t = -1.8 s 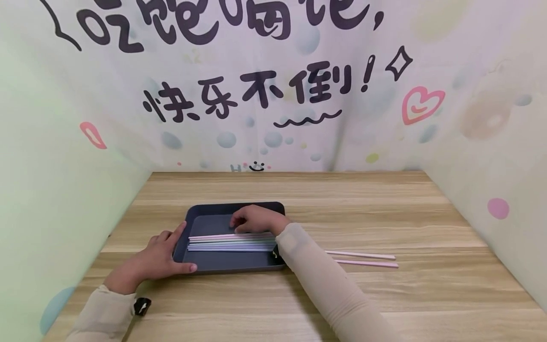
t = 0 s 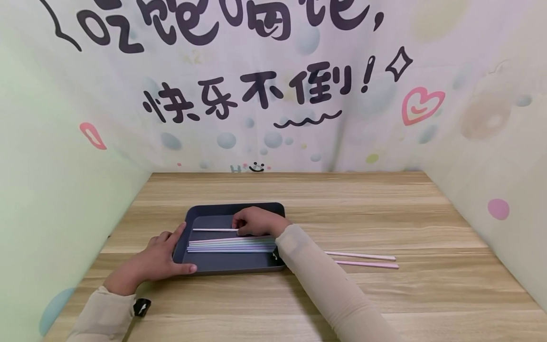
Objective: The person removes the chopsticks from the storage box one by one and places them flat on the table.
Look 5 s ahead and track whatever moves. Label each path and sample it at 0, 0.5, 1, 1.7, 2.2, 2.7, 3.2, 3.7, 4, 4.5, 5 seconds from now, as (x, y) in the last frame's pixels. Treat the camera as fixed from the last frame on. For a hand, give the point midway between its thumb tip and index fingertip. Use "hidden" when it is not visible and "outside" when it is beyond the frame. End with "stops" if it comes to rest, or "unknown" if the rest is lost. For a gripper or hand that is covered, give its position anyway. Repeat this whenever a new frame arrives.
pale cream chopstick: (238, 230) (238, 229) (236, 227) (234, 221) (233, 216) (245, 217) (278, 221) (307, 224) (323, 228) (339, 237) (340, 242)
right hand: (235, 232) (235, 231) (234, 227) (234, 220) (234, 216) (248, 216) (279, 221) (309, 224) (325, 228) (340, 237) (341, 241)

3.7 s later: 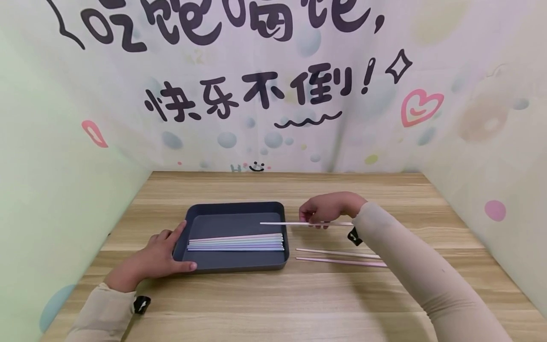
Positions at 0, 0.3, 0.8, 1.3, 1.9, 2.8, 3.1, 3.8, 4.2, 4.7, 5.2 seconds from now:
pale cream chopstick: (307, 223) (323, 227) (338, 237) (340, 241) (340, 244) stops
right hand: (308, 224) (325, 227) (339, 236) (340, 240) (339, 242) (339, 243) (342, 243) (345, 243) (345, 243) (328, 234) (289, 218)

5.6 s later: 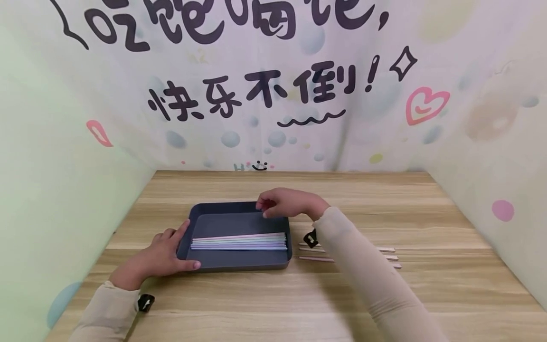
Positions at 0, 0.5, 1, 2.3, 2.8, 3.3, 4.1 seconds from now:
pink chopstick: (238, 236) (238, 236) (238, 236) (241, 232) (240, 231) (239, 229) (236, 216)
right hand: (261, 213) (241, 217) (235, 230) (241, 233) (241, 232) (240, 230) (239, 216)

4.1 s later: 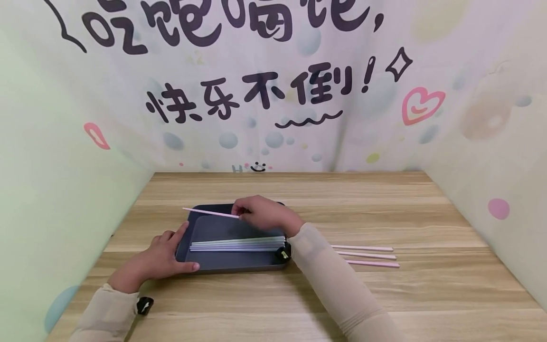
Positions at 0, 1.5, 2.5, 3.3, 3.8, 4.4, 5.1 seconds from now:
pink chopstick: (235, 217) (331, 224) (344, 237) (344, 240) stops
right hand: (237, 217) (332, 224) (345, 235) (344, 237) (344, 236) (344, 233) (324, 227)

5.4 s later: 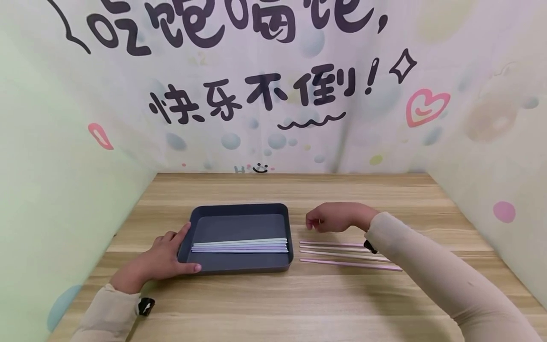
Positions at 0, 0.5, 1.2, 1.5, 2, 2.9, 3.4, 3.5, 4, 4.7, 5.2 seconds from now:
right hand: (314, 229) (289, 229) (258, 221) (247, 225) (234, 236) (237, 239) (237, 238) (237, 238) (238, 238) stops

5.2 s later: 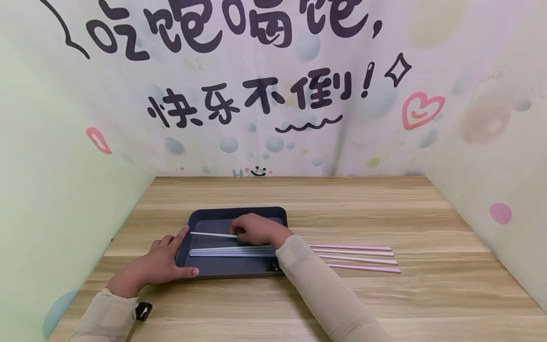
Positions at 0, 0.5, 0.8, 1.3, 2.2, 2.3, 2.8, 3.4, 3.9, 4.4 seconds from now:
pale green chopstick: (237, 237) (235, 233) (234, 230) (239, 228) (298, 234) (305, 235) (333, 237) (341, 240) stops
right hand: (234, 237) (234, 232) (233, 229) (242, 226) (300, 232) (306, 233) (335, 236) (342, 238) stops

